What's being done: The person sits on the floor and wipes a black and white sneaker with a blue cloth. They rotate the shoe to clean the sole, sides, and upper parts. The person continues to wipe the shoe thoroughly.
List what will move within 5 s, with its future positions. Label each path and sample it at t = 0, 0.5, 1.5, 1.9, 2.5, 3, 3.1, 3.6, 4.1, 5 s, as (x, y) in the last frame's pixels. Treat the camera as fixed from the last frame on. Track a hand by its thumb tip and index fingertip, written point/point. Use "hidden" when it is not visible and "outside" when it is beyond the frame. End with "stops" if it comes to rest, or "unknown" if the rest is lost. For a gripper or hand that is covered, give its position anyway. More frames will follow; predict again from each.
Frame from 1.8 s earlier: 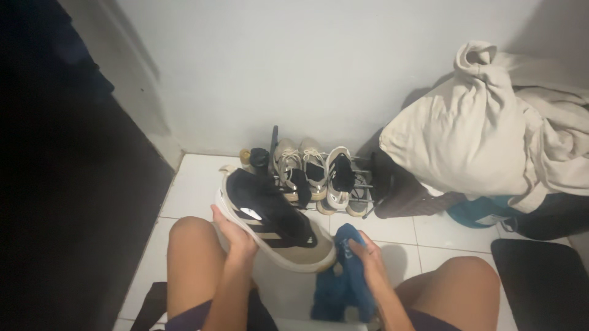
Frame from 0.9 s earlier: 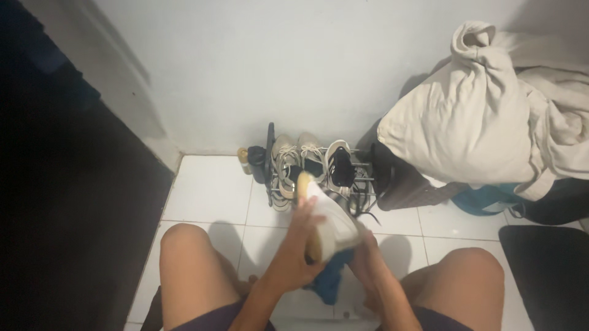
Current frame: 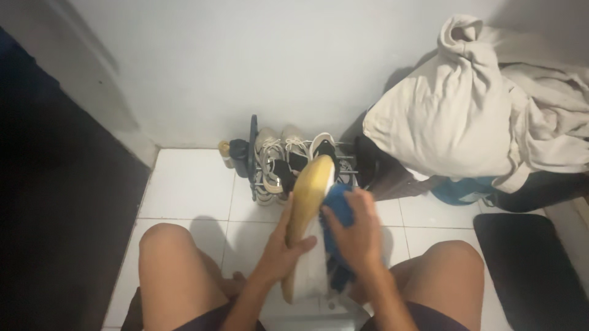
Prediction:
black and white sneaker with gum sole: (311, 228) (307, 228) (292, 221) (296, 226) (302, 231) (306, 232) (308, 232) (295, 238) (310, 251) (301, 240)
blue cloth: (338, 230) (342, 236) (322, 271) (324, 261) (322, 256) (339, 247) (337, 241) (311, 243) (306, 281) (319, 271)
left hand: (313, 239)/(286, 195) (309, 238)/(284, 196) (296, 224)/(263, 194) (303, 241)/(270, 197) (307, 247)/(280, 204) (317, 245)/(284, 203) (312, 241)/(285, 204) (291, 224)/(279, 203) (316, 243)/(292, 211) (302, 228)/(286, 205)
right hand: (329, 212)/(348, 195) (329, 210)/(341, 194) (318, 270)/(320, 240) (317, 252)/(315, 228) (318, 247)/(326, 225) (338, 219)/(355, 203) (327, 221)/(345, 204) (303, 238)/(312, 219) (295, 283)/(297, 262) (297, 283)/(300, 262)

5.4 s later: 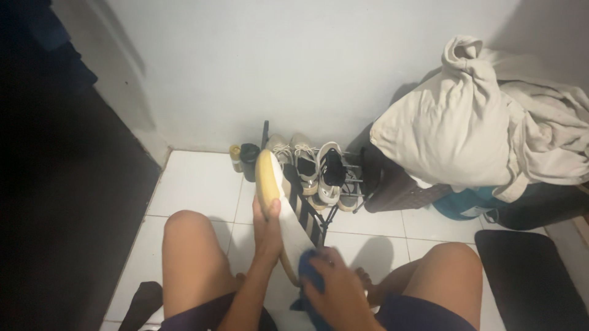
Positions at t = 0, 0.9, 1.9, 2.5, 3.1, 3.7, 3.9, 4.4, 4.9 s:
black and white sneaker with gum sole: (292, 221) (294, 229) (311, 246) (318, 252) (319, 259) stops
blue cloth: (312, 279) (311, 255) (312, 279) (350, 221) (346, 207) (349, 219) (346, 233) (343, 233) (346, 221)
left hand: (277, 202)/(263, 188) (285, 211)/(284, 196) (314, 238)/(303, 210) (310, 228)/(310, 220) (319, 232)/(319, 215) (324, 234)/(320, 216) (321, 227)/(319, 216) (315, 223)/(314, 213) (318, 223)/(313, 212)
right hand: (305, 285)/(309, 260) (305, 244)/(312, 220) (306, 280)/(299, 259) (348, 201)/(350, 184) (345, 209)/(338, 192) (346, 218)/(343, 201) (342, 228)/(335, 213) (341, 223)/(335, 211) (344, 209)/(338, 195)

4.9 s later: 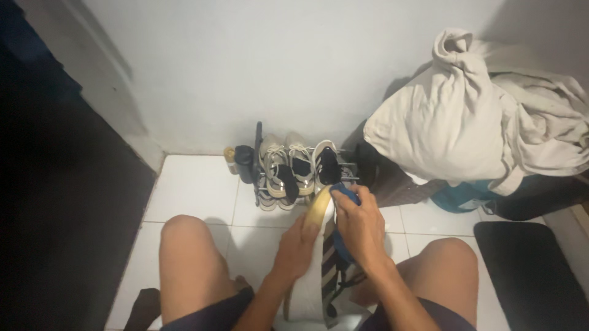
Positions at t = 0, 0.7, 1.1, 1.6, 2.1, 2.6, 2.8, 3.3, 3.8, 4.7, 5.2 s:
black and white sneaker with gum sole: (318, 259) (316, 260) (320, 252) (318, 259) (313, 258) (308, 258) stops
blue cloth: (341, 219) (334, 227) (336, 222) (339, 233) (337, 228) (327, 226) (328, 219) (324, 226) (328, 247) (333, 234) (334, 234)
left hand: (313, 222)/(309, 211) (317, 224)/(309, 214) (320, 225)/(311, 211) (320, 231)/(306, 216) (308, 225)/(303, 213) (297, 222)/(296, 208) (297, 222)/(296, 208) (295, 220)/(295, 208) (292, 227)/(302, 214) (310, 183)/(318, 187) (310, 183)/(321, 189)
right hand: (339, 208)/(332, 194) (328, 224)/(323, 212) (328, 231)/(326, 218) (330, 243)/(329, 227) (329, 233)/(325, 219) (321, 230)/(316, 217) (324, 210)/(317, 198) (322, 231)/(314, 220) (322, 225)/(318, 213) (331, 201)/(327, 189) (333, 203)/(329, 192)

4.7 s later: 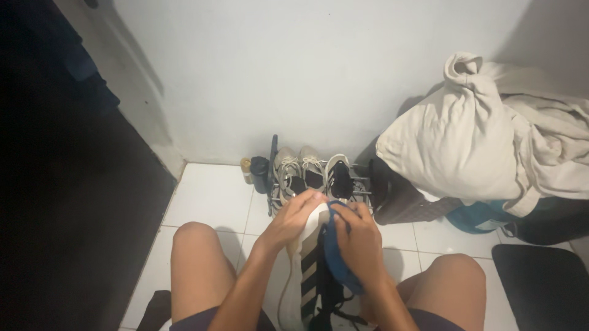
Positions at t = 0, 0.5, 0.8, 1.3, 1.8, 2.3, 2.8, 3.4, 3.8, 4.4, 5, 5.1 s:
blue cloth: (338, 248) (338, 248) (343, 251) (341, 235) (339, 236) (344, 231) (339, 230) (342, 224) (339, 223) (342, 245) (334, 234) (334, 237)
right hand: (337, 216)/(333, 204) (339, 217)/(335, 207) (344, 219)/(339, 209) (344, 217)/(338, 207) (343, 222)/(333, 211) (349, 217)/(340, 206) (336, 238)/(323, 225) (337, 230)/(329, 216) (339, 226)/(330, 213) (339, 246)/(332, 232) (337, 227)/(328, 212) (332, 241)/(323, 226)

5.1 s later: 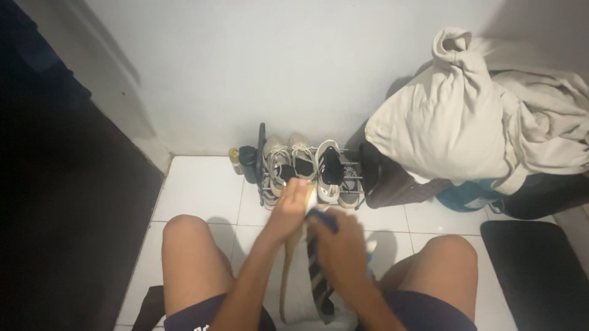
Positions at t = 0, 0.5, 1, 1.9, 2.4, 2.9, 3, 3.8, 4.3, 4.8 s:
black and white sneaker with gum sole: (307, 257) (304, 258) (303, 253) (304, 254) (302, 254) (302, 257) (304, 256) (300, 260) (291, 260) (294, 260)
blue cloth: (325, 223) (320, 222) (315, 216) (321, 202) (315, 219) (317, 235) (319, 233) (327, 238) (320, 236) (326, 245)
left hand: (299, 183)/(305, 187) (294, 182)/(300, 186) (291, 181)/(298, 184) (297, 184)/(301, 184) (291, 182)/(300, 184) (302, 182)/(307, 185) (303, 185)/(308, 188) (294, 189)/(309, 188) (285, 186)/(294, 190) (292, 194)/(303, 194)
right hand: (323, 228)/(312, 214) (317, 231)/(307, 216) (316, 208)/(309, 196) (319, 212)/(309, 196) (318, 207)/(310, 196) (320, 232)/(310, 219) (321, 218)/(313, 206) (328, 209)/(324, 202) (319, 209)/(321, 195) (320, 215)/(325, 199)

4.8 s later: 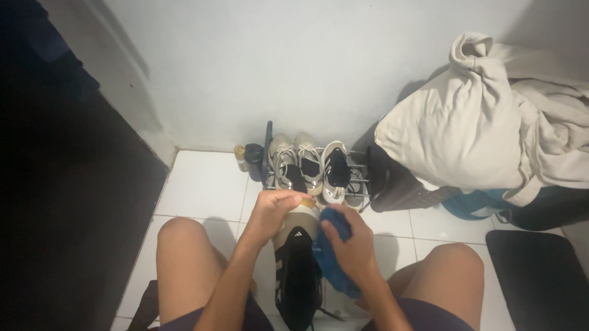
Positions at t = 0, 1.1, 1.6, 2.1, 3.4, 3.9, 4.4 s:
black and white sneaker with gum sole: (297, 267) (303, 264) (308, 270) (310, 266) (308, 258) (317, 236) (320, 232)
blue cloth: (331, 253) (344, 251) (343, 251) (333, 248) (377, 234) (339, 281) (353, 249)
left hand: (298, 199)/(309, 199) (297, 192)/(306, 197) (303, 198)/(313, 203) (296, 208)/(302, 207) (313, 269)/(316, 230) (321, 267)/(312, 216) (326, 271)/(307, 213)
right hand: (326, 222)/(332, 206) (330, 218)/(335, 210) (334, 215)/(338, 213) (318, 215)/(324, 207) (329, 269)/(319, 227) (325, 222)/(328, 220) (343, 200)/(347, 204)

